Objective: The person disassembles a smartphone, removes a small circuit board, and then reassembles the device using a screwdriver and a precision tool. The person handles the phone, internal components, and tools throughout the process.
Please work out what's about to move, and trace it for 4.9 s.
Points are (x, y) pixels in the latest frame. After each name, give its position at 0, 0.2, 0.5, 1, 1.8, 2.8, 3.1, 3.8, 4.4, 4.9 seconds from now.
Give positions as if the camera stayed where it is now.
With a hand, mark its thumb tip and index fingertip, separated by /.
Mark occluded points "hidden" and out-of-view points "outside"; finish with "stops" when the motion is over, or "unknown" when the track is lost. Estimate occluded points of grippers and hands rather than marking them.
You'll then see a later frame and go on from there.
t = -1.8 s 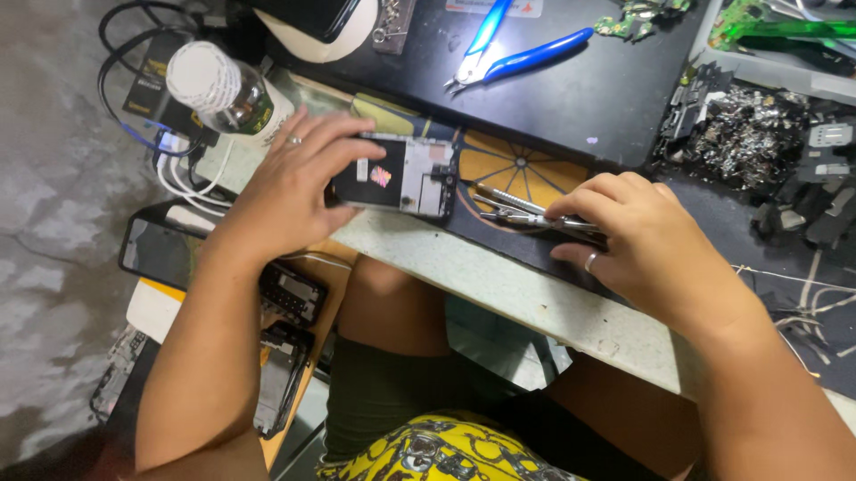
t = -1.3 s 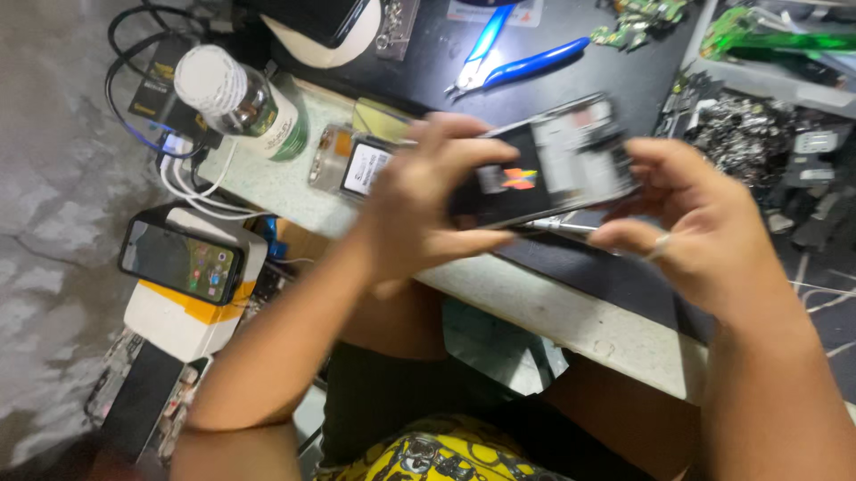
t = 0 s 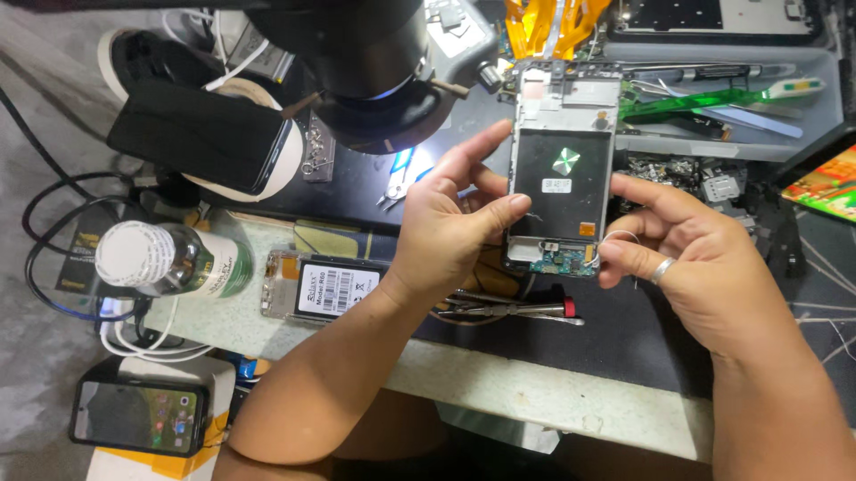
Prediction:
smartphone frame with black screen: (563, 171) (568, 169) (588, 189) (588, 196) (601, 255) (614, 343) (567, 348) (548, 328) (534, 338) (537, 333)
silver screwdriver with red cap: (522, 309) (522, 309) (522, 309) (522, 309) hidden (503, 266) (496, 235) (497, 239) (491, 266) (496, 257)
small green circuit board with white cable: (562, 259) (563, 262) (569, 276) (569, 285) (514, 321) (540, 356) (500, 367) (485, 334) (485, 337) (490, 340)
metal precision tool with ridged grip: (488, 298) (488, 298) (488, 298) (488, 298) (488, 298) (488, 298) (488, 298) (488, 298) (487, 278) (483, 274)
left hand: (525, 206)/(508, 128) (529, 210)/(513, 130) (545, 223)/(539, 144) (545, 231)/(539, 153) (537, 248)/(561, 209) (465, 281)/(463, 279) (462, 248)/(471, 240) (480, 279)/(467, 250) (461, 274)/(471, 266) (469, 268)/(473, 259)
right hand: (612, 249)/(605, 184) (612, 254)/(606, 180) (627, 223)/(624, 163) (631, 224)/(632, 169) (638, 306)/(670, 193) (627, 396)/(597, 289) (579, 405)/(553, 305) (555, 383)/(562, 285) (525, 404)/(503, 289) (520, 380)/(506, 280)

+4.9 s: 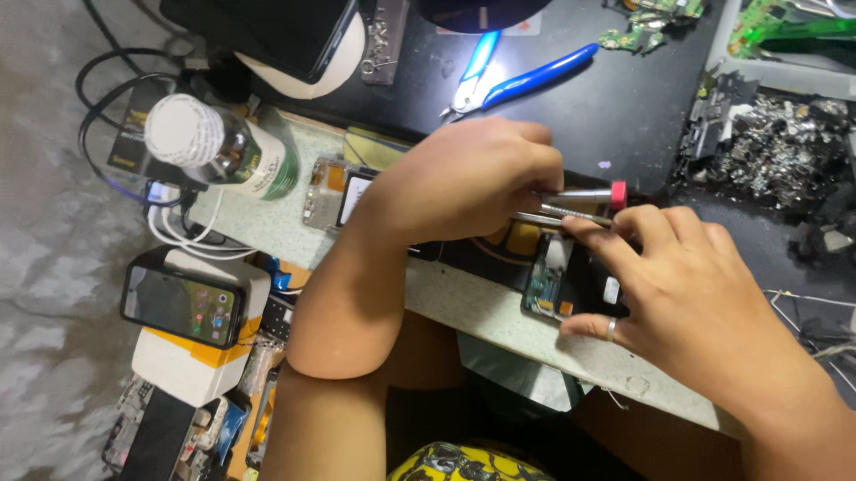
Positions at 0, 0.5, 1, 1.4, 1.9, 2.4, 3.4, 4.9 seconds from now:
smartphone frame with black screen: (599, 285) (613, 276) (637, 285) (635, 283) (637, 288) (636, 286) (635, 285) (623, 290)
silver screwdriver with red cap: (568, 196) (452, 225) (462, 239) (463, 242) (467, 243) (464, 242) (465, 249) (459, 254)
small green circuit board with white cable: (544, 283) (552, 259) (545, 272) (543, 268) (547, 269) (547, 273) (549, 275) (587, 236)
metal precision tool with ridged grip: (555, 210) (535, 212) stops
left hand: (541, 201)/(548, 190) (477, 249)/(443, 196) (483, 260)/(446, 216) (484, 262)/(447, 217) (487, 263)/(453, 218) (484, 264)/(449, 216) (486, 267)/(430, 199) (477, 266)/(425, 201)
right hand: (569, 330)/(577, 222) (607, 295)/(609, 237) (551, 310)/(566, 295) (546, 305)/(561, 292) (549, 303)/(563, 296) (563, 319)/(572, 288) (602, 343)/(569, 335) (625, 246)/(618, 206)

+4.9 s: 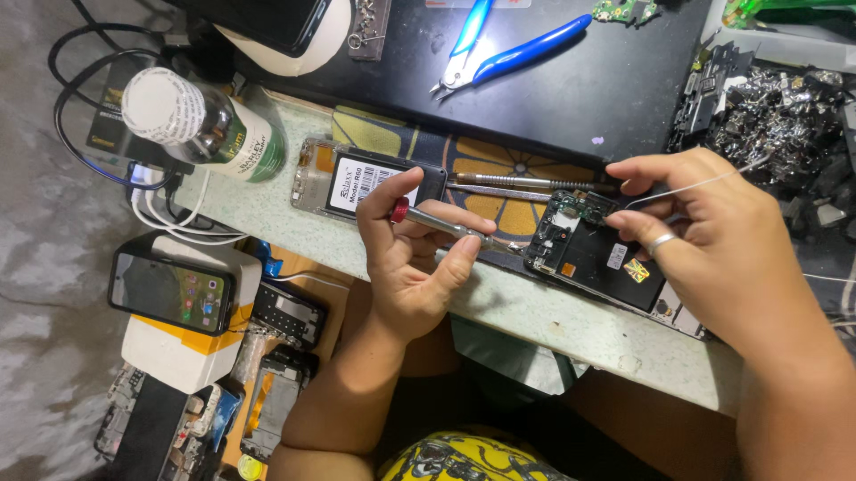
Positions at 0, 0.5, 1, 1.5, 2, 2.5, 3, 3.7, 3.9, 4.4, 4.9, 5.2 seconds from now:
smartphone frame with black screen: (619, 263) (619, 263) (619, 263) (619, 263) (619, 263) (619, 263) (619, 263) (619, 263) (628, 258) (617, 261) (643, 262) (643, 262)
silver screwdriver with red cap: (451, 228) (450, 228) (449, 226) (449, 228) (444, 231) (450, 232) (439, 220) (461, 231) (458, 225) (459, 223) (409, 208) (474, 223)
small green circuit board with white cable: (584, 208) (592, 215) (598, 226) (595, 228) (595, 199) outside hidden hidden hidden hidden hidden hidden
left hand: (470, 242)/(414, 173) (469, 242)/(413, 173) (469, 242)/(416, 174) (468, 242)/(415, 174) (461, 242)/(407, 176) (467, 245)/(414, 174) (459, 228)/(394, 156) (483, 242)/(427, 185) (480, 235)/(414, 173) (480, 235)/(418, 173) (430, 211)/(336, 181) (485, 221)/(450, 184)
right hand: (623, 218)/(616, 176) (630, 206)/(616, 210) (636, 206)/(621, 216) (645, 203)/(619, 208) (644, 193)/(631, 174) outside (689, 211)/(703, 163) (680, 252)/(663, 200) (596, 314)/(559, 261) (602, 290)/(570, 238) (833, 158)/(850, 138) (778, 189)/(784, 165)

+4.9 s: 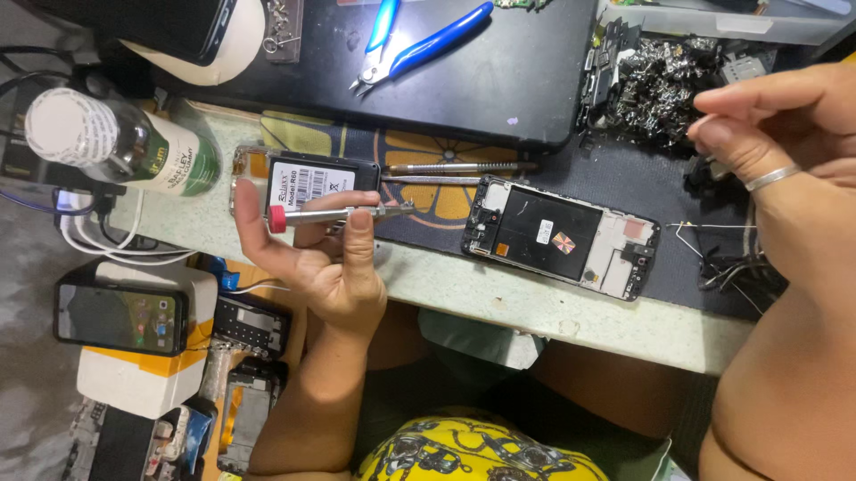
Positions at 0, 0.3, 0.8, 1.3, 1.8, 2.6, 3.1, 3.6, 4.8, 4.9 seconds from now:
smartphone frame with black screen: (560, 238) (560, 238) (560, 238) (555, 236) (548, 251) (519, 249) (537, 237) stops
silver screwdriver with red cap: (337, 214) (401, 221) (403, 221) (394, 216) (386, 213) (406, 144) (502, 131) (577, 105) stops
left hand: (358, 214)/(258, 196) (416, 217)/(368, 186) (421, 220)/(381, 199) (416, 217)/(368, 191) (412, 218)/(354, 184) (429, 165)/(360, 95) (528, 153)/(506, 60) (584, 144)/(577, 42) (590, 154)/(584, 33) (585, 142)/(579, 29)
right hand: (709, 124)/(719, 104) (667, 157)/(668, 134) (623, 195)/(625, 157) (564, 294)/(540, 218) (577, 236)/(551, 203) (535, 225)/(501, 197) (540, 191)/(542, 138) (590, 161)/(588, 141) (611, 177)/(618, 155) (615, 167)/(618, 152)

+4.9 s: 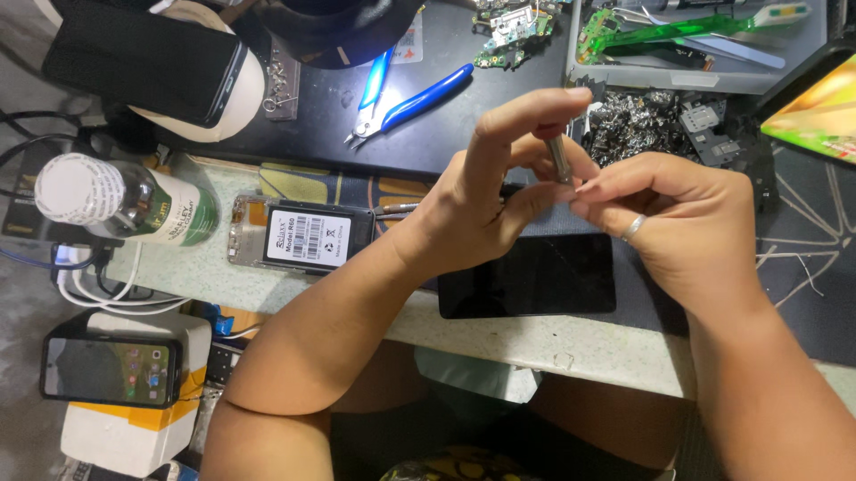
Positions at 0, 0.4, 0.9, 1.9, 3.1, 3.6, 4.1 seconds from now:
left hand: (565, 188)/(553, 98) (572, 178)/(542, 88) (570, 170)/(537, 92) (572, 178)/(548, 97) (583, 191)/(594, 165) (579, 185)/(590, 158) (577, 191)/(597, 157)
right hand: (594, 207)/(595, 194) (600, 190)/(609, 172) (622, 177)/(625, 173) (586, 180)/(599, 170) (598, 167)/(614, 160) (650, 136)/(655, 122) (594, 185)/(589, 166)

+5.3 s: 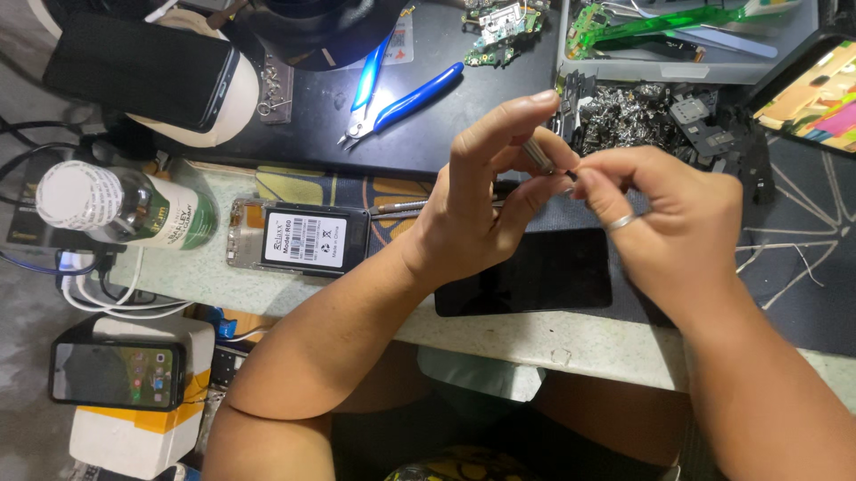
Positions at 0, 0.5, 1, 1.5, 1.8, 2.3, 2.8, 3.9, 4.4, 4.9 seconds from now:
smartphone frame with black screen: (524, 273) (524, 273) (524, 273) (524, 273) (524, 273) (524, 273) (524, 273) (501, 288) stops
silver screwdriver with red cap: (538, 156) (545, 159) (549, 164) (536, 153) (530, 150) (523, 152) (513, 163) hidden hidden (328, 313)
metal precision tool with ridged grip: (399, 207) (399, 207) (399, 207) (399, 207) (399, 207) (399, 207) (399, 207) (399, 207) (434, 212) (354, 321)
left hand: (558, 178)/(530, 108) (566, 180)/(547, 112) (563, 184)/(542, 125) (566, 182)/(526, 96) (564, 178)/(515, 88) (561, 182)/(499, 91) (561, 187)/(491, 105) (387, 258)/(398, 235) (396, 216)/(406, 195) (363, 303)/(346, 277)
right hand: (585, 176)/(589, 162) (585, 187)/(599, 153) (574, 198)/(589, 184) (566, 187)/(565, 171) (570, 194)/(579, 180) (577, 198)/(585, 187) (582, 206)/(602, 174) (530, 331)/(485, 270) (528, 332)/(480, 272) (524, 328)/(481, 269)

